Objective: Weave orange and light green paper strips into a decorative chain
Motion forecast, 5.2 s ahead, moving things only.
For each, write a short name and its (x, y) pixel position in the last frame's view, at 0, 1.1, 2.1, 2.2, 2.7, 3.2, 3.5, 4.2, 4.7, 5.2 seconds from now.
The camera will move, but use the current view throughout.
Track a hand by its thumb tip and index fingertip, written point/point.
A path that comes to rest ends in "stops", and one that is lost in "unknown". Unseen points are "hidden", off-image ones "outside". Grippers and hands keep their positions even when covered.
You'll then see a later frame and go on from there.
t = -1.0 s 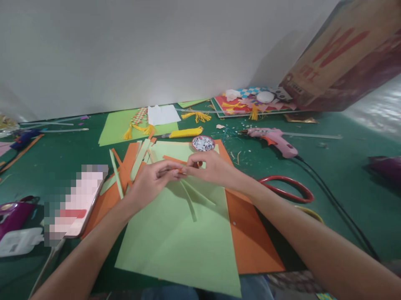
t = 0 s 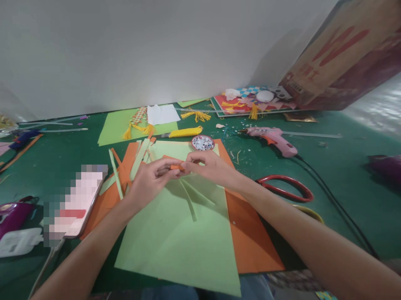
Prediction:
folded orange paper strip: (176, 167) (177, 168) (178, 168) (178, 167) (177, 153) (177, 152) (178, 151) (169, 183) (169, 186) (167, 186)
left hand: (183, 170)/(183, 166) (180, 168)/(182, 166) (171, 156)/(169, 157) (171, 156)/(168, 156) (164, 154)/(167, 154) (162, 155)/(167, 154) (161, 154)/(166, 152) (180, 167)/(184, 179) (183, 172)/(182, 185) (180, 171)/(180, 183)
right hand: (181, 163)/(189, 174) (182, 164)/(193, 174) (185, 160)/(188, 168) (186, 161)/(191, 167) (191, 152)/(197, 159) (191, 151)/(196, 151) (191, 150)/(196, 148) (185, 172)/(177, 161) (185, 171)/(171, 158) (182, 168)/(184, 170)

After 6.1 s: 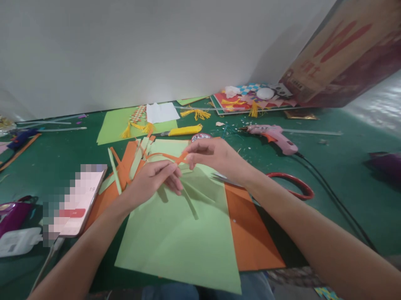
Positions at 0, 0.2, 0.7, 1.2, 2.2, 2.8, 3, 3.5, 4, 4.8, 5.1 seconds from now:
folded orange paper strip: (180, 159) (181, 159) (177, 170) (181, 173) (184, 156) (188, 159) (189, 161) (189, 159) (201, 151) (197, 187) (197, 187)
long curved orange paper strip: (153, 154) (153, 154) (153, 154) (153, 154) (153, 154) (153, 154) (153, 154) (153, 154) (150, 181) (154, 179) (155, 179)
left hand: (179, 164)/(179, 179) (179, 164)/(180, 180) (181, 169)/(184, 185) (185, 174)/(187, 191) (185, 172)/(185, 187) (186, 176)/(184, 190) (187, 177)/(185, 192) (185, 175)/(183, 190) (143, 143)/(151, 149) (156, 159)/(160, 154) (144, 150)/(150, 145)
right hand: (184, 158)/(185, 160) (180, 165)/(184, 168) (179, 172)/(183, 171) (180, 162)/(188, 167) (178, 170)/(186, 169) (185, 154)/(196, 161) (191, 146)/(202, 154) (197, 139)/(206, 150) (205, 131)/(209, 139) (191, 157)/(186, 153) (185, 166)/(180, 169)

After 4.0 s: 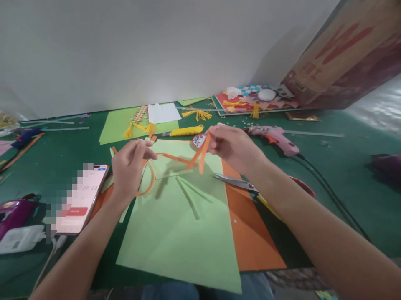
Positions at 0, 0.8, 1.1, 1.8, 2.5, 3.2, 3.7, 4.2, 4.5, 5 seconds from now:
folded orange paper strip: (203, 151) (197, 187) stops
light green paper strip: (113, 153) (113, 153) (113, 153) (116, 171) (118, 184) hidden hidden (130, 193) (128, 195) (128, 197)
left hand: (146, 143)/(153, 148) (157, 159)/(162, 154) (146, 150)/(152, 145) (139, 146)/(142, 155) (112, 153)/(111, 154) (143, 154)/(142, 155) (139, 154)/(143, 159) (140, 155)/(145, 161) (140, 155)/(145, 161) (145, 158)/(147, 163)
right hand: (207, 131)/(210, 140) (192, 157)/(188, 153) (187, 166)/(182, 168) (184, 165)/(185, 169) stops

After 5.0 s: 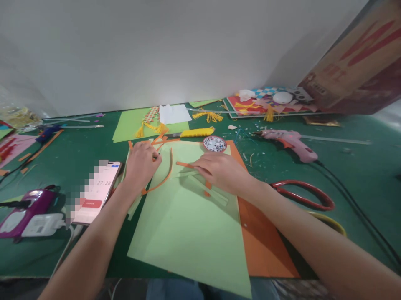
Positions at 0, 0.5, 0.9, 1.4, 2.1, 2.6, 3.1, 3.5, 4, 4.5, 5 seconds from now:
light green paper strip: (140, 192) (139, 195) (138, 196) (149, 177) (146, 159) (144, 143) (182, 151) (181, 141) (187, 126) (199, 167) (195, 178)
left hand: (156, 156)/(158, 161) (155, 156)/(158, 159) (155, 156)/(158, 160) (157, 154)/(157, 160) (157, 151)/(163, 148) (146, 133)/(143, 135) (178, 152)/(173, 147) (154, 132)/(151, 136) (155, 135)/(153, 135) (178, 157)/(176, 156) (191, 167)/(185, 170)
right hand: (196, 167)/(196, 171) (196, 166)/(196, 172) (197, 167)/(196, 172) (197, 167)/(196, 172) (196, 166)/(196, 172) (197, 166)/(196, 171) (192, 158)/(190, 161) (198, 151)/(198, 168) (206, 140)/(207, 154) (213, 135)/(213, 141) (193, 167)/(200, 177)

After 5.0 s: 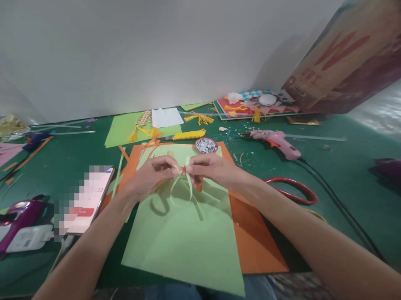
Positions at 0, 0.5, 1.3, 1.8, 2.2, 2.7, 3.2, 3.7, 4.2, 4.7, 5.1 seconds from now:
light green paper strip: (186, 182) (195, 199) (192, 191) (196, 188) (196, 188) (197, 187) (177, 175) (177, 173) (177, 172) (178, 172) (176, 165)
left hand: (182, 171)/(177, 173) (184, 169)/(185, 168) (182, 167)/(181, 167) (183, 166)/(183, 163) (182, 167)/(182, 163) (180, 169)/(183, 163) (172, 159)/(174, 156) (173, 155)/(175, 152) (179, 160)/(179, 173) (179, 160)/(178, 171) (170, 152)/(170, 162)
right hand: (184, 171)/(191, 180) (181, 186)/(188, 189) (179, 180)/(189, 182) (178, 173)/(195, 181) (180, 171)/(200, 178) (178, 172)/(197, 179) (180, 172)/(186, 181) (182, 171)/(184, 178) (180, 173)/(185, 180) (180, 174)/(188, 181) (181, 171)/(190, 178)

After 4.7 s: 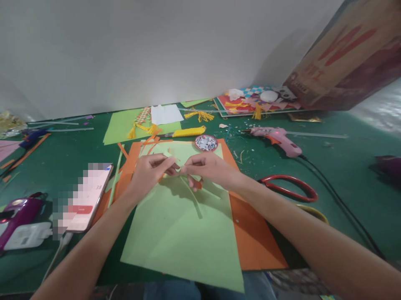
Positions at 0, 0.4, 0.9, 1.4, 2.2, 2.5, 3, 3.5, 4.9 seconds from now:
light green paper strip: (177, 169) (175, 162) (175, 160) (176, 162) (185, 180) (182, 183) (179, 183) (174, 182) (172, 184)
left hand: (178, 157)/(177, 168) (169, 149)/(169, 159) (165, 148)/(166, 157) (168, 151)/(168, 162) (186, 168)/(189, 176) (188, 169)/(187, 178) (184, 162)/(184, 168) (183, 162)/(185, 166) (184, 164)/(184, 172)
right hand: (179, 172)/(187, 178) (180, 168)/(189, 176) (179, 171)/(194, 174) (180, 176)/(197, 176) (184, 165)/(187, 168) (182, 167)/(182, 168) (186, 164)/(172, 152) (186, 164)/(171, 153) (187, 162)/(173, 159)

